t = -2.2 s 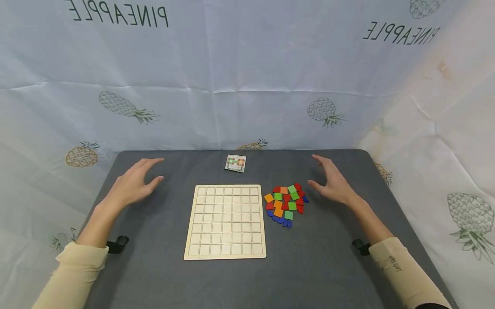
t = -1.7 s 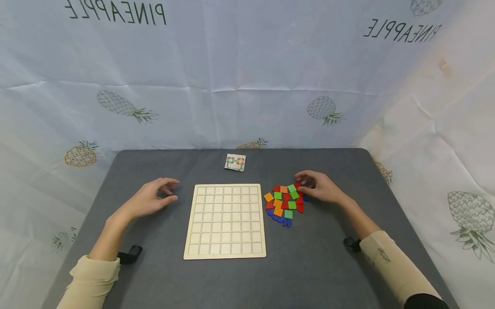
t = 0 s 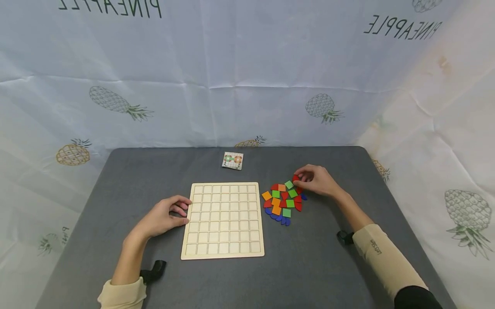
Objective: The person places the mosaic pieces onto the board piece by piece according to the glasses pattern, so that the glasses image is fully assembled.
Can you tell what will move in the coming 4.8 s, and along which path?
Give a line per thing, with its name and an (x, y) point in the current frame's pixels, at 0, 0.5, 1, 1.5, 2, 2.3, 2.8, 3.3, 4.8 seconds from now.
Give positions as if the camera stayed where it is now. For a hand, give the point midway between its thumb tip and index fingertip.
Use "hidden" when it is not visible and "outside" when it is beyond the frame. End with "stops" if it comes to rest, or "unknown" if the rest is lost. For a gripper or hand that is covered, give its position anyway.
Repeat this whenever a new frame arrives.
red quarter-circle tile: (296, 178) (284, 177) (274, 180) (265, 182) (256, 190) (255, 194) (252, 196) stops
right hand: (297, 182) (284, 181) (273, 184) (264, 185) (259, 190) (256, 193) (251, 194) (249, 197) (267, 197)

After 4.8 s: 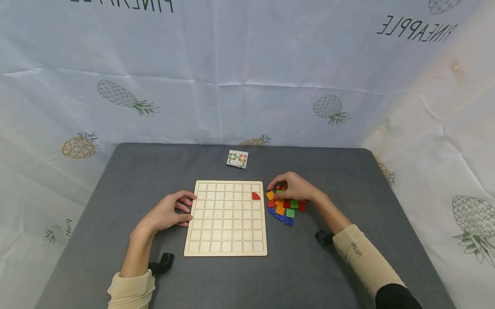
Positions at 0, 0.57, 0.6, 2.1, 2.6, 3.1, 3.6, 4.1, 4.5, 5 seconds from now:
orange square tile: (271, 195) (270, 193) (270, 193) (247, 196) stops
right hand: (271, 197) (270, 196) (270, 195) (246, 199) (246, 199) (257, 191) (277, 188) stops

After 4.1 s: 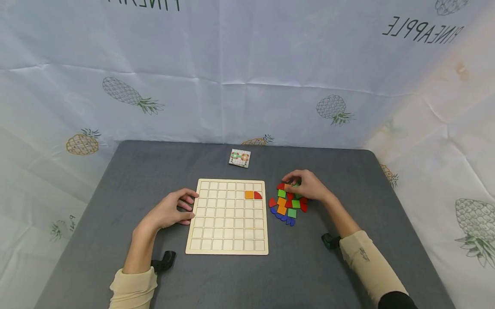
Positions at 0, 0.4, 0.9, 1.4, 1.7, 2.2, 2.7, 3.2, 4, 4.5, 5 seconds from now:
red quarter-circle tile: (281, 186) (281, 185) (280, 183) (279, 181) (274, 182) (252, 186) (241, 194) stops
right hand: (284, 187) (282, 186) (281, 185) (281, 185) (274, 185) (252, 190) (240, 196) (240, 198) (263, 196) (280, 202) (281, 203)

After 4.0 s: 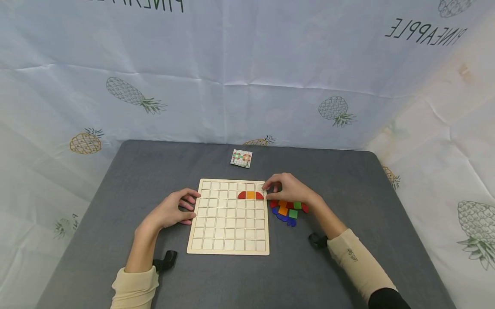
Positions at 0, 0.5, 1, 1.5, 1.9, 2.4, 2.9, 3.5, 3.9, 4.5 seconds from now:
orange square tile: (283, 203) (283, 203) (282, 201) (282, 200) (282, 199) (275, 196) (256, 197) (242, 203) stops
right hand: (265, 196) (281, 203) (283, 204) (281, 204) (281, 205) (274, 200) (256, 201) (239, 206) stops

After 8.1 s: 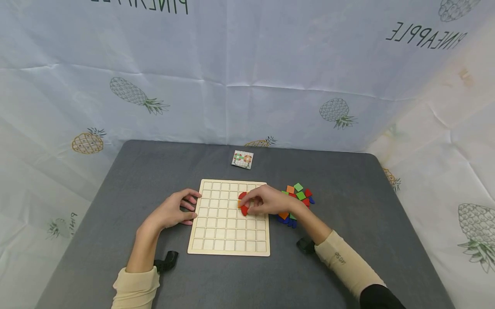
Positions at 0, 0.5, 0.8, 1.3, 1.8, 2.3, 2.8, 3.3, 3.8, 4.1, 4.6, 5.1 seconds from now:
orange square tile: (284, 215) (284, 215) (284, 215) (284, 215) (284, 215) (284, 215) (284, 215) (282, 214) (282, 212) (280, 208) (263, 212) (251, 214)
right hand: (244, 211) (241, 214) (240, 217) (240, 218) (250, 214) (273, 212) (284, 216) (284, 216) (285, 215) (282, 212) (264, 215) (252, 218)

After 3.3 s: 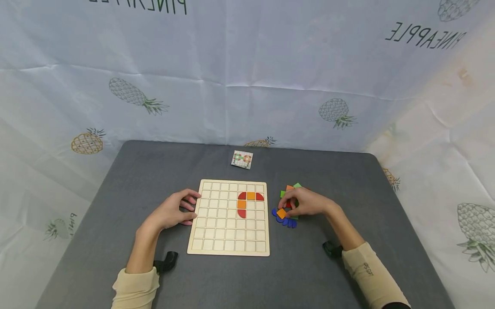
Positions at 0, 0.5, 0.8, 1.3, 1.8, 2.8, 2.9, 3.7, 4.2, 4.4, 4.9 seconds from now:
orange square tile: (282, 214) (282, 212) (279, 209) (262, 212) (251, 214) stops
red quarter-circle tile: (292, 197) (292, 197) (292, 197) (292, 197) (292, 197) (292, 197) (292, 197) (292, 197) (291, 197) (292, 197) (279, 200)
right hand: (284, 216) (284, 215) (282, 212) (263, 215) (251, 218) (275, 203) (280, 201) (293, 198) (292, 200) (292, 200) (277, 204)

